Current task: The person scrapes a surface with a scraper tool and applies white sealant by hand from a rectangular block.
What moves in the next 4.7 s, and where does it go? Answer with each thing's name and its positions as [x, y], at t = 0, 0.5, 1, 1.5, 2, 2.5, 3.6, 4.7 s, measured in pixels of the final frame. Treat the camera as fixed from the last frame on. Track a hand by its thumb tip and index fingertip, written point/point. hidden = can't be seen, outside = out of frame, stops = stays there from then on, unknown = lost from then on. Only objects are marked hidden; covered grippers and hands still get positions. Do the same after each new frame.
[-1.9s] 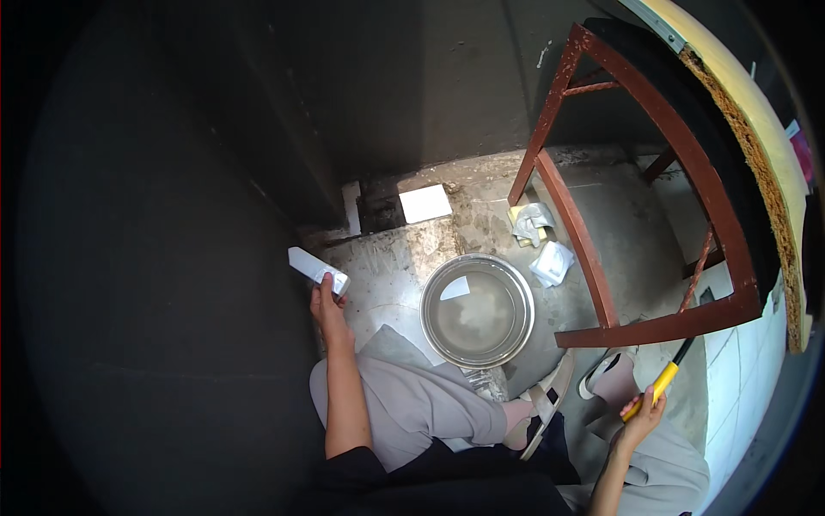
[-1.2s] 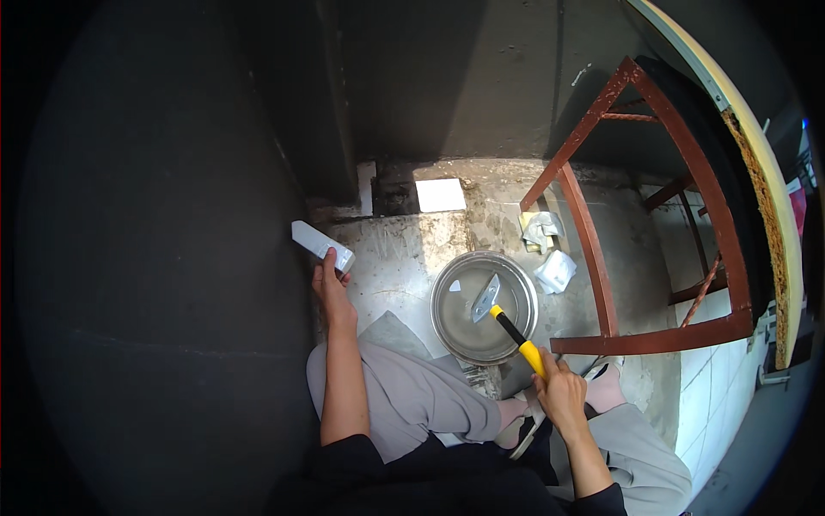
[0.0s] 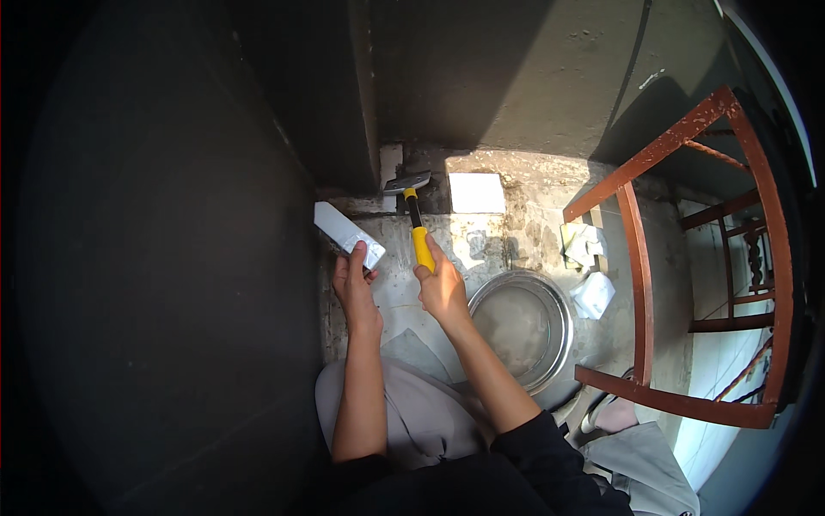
yellow and black scraper: [415, 215] [412, 213] [411, 206] [409, 204] [412, 204] [415, 201] [417, 191] [437, 156]
right hand: [419, 266]/[431, 234] [409, 263]/[423, 237] [409, 258]/[426, 227] [407, 255]/[424, 224] [414, 254]/[427, 221] [421, 248]/[432, 217] [429, 236]/[439, 204] [476, 158]/[478, 157]

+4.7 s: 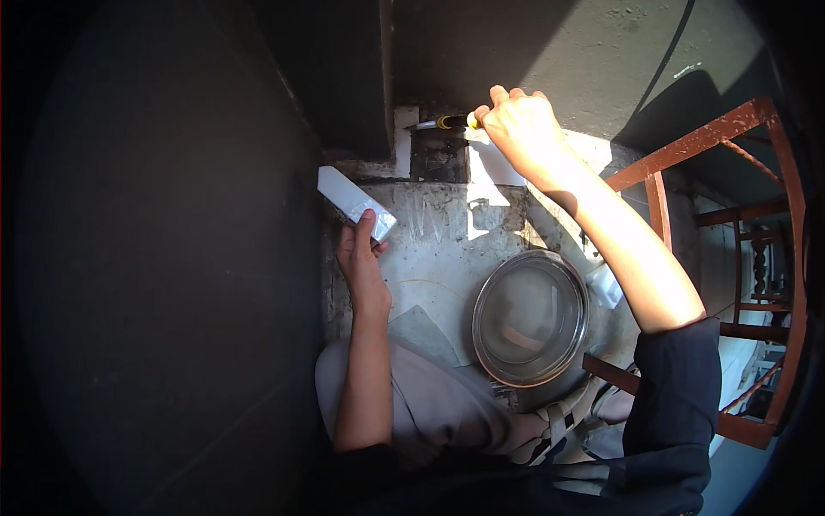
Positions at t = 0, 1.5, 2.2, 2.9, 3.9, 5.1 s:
yellow and black scraper: [459, 121] [446, 147] [443, 140] [443, 131] [449, 139] [448, 162]
right hand: [502, 126]/[504, 126] [458, 180]/[464, 169] [458, 167]/[462, 173] [450, 163]/[459, 153] [470, 176]/[472, 151] [461, 203]/[468, 180]

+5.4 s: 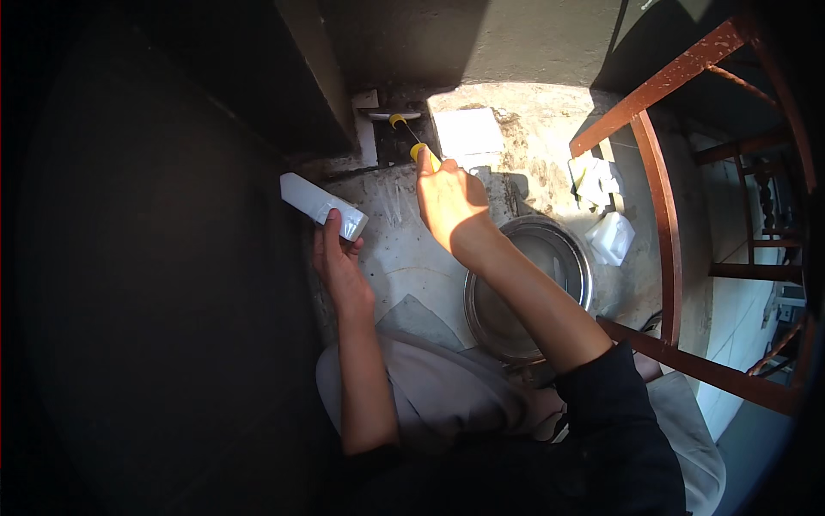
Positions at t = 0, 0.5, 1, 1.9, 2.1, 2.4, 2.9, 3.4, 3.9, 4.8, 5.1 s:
right hand: [438, 183]/[436, 153] [436, 170]/[433, 140] [431, 168]/[433, 148] [434, 158]/[436, 140] [438, 159]/[435, 137] [446, 173]/[448, 158] [442, 178]/[445, 158] [443, 172]/[447, 157] [457, 201]/[445, 161] [428, 204]/[432, 169] [427, 201]/[431, 165]

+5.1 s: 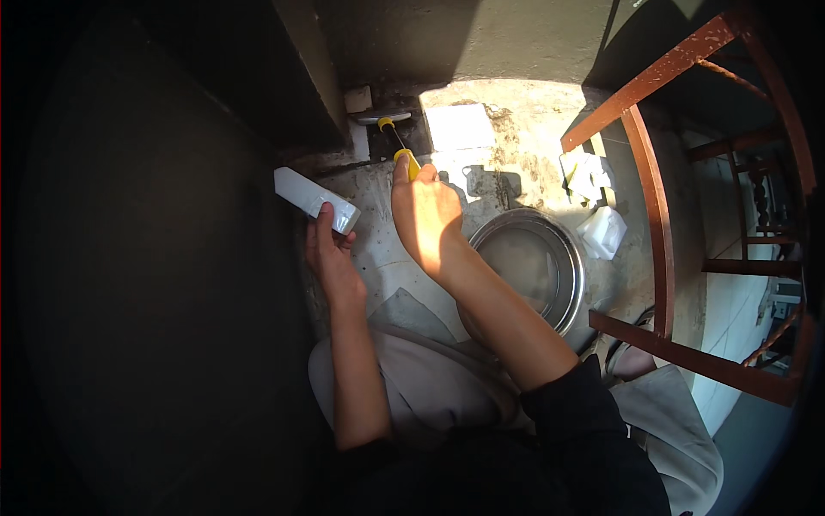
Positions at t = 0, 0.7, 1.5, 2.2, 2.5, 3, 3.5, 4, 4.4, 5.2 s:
yellow and black scraper: [396, 142] [392, 152] [387, 145] [387, 140] [395, 149] [414, 170] [414, 177] [408, 157] [407, 148] [407, 157]
right hand: [415, 198]/[419, 162] [403, 200]/[407, 167] [389, 199]/[393, 160] [387, 195]/[392, 152] [411, 197]/[421, 167] [440, 226]/[435, 190] [439, 226]/[434, 191] [424, 176]/[446, 191] [430, 195]/[431, 169] [424, 170]/[447, 185]

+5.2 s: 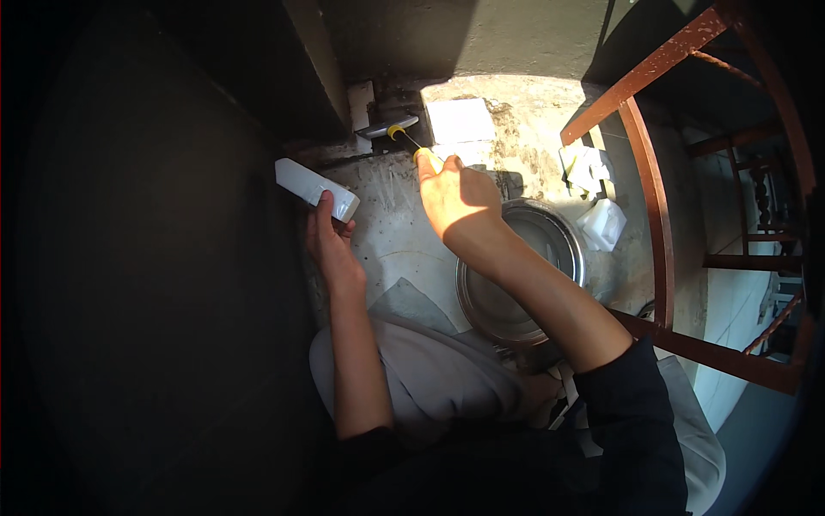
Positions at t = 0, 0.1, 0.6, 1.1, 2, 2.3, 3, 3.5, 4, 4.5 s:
yellow and black scraper: [411, 146] [413, 142] [407, 131] [408, 126] [404, 122] [403, 119] stops
right hand: [427, 159]/[451, 174] [429, 161]/[449, 171] [425, 162]/[434, 156] [436, 166]/[436, 152] [430, 155]/[429, 138] [427, 150]/[429, 137] [417, 151]/[422, 136] [416, 163]/[421, 141] [416, 164]/[418, 147] [416, 170]/[420, 150]

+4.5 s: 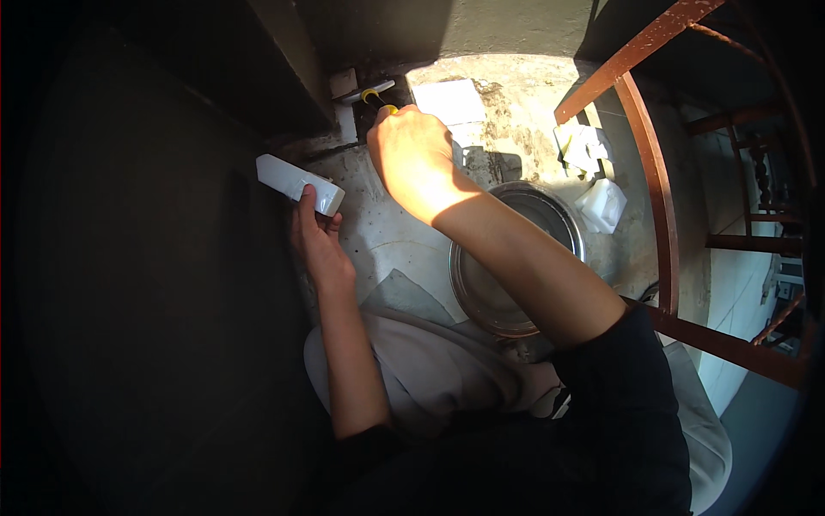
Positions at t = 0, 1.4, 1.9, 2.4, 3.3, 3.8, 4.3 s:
right hand: [399, 160]/[401, 140] [394, 156]/[401, 135] [393, 158]/[402, 137] [386, 149]/[396, 127] [393, 161]/[397, 135] [393, 150]/[400, 132] [397, 158]/[403, 137]

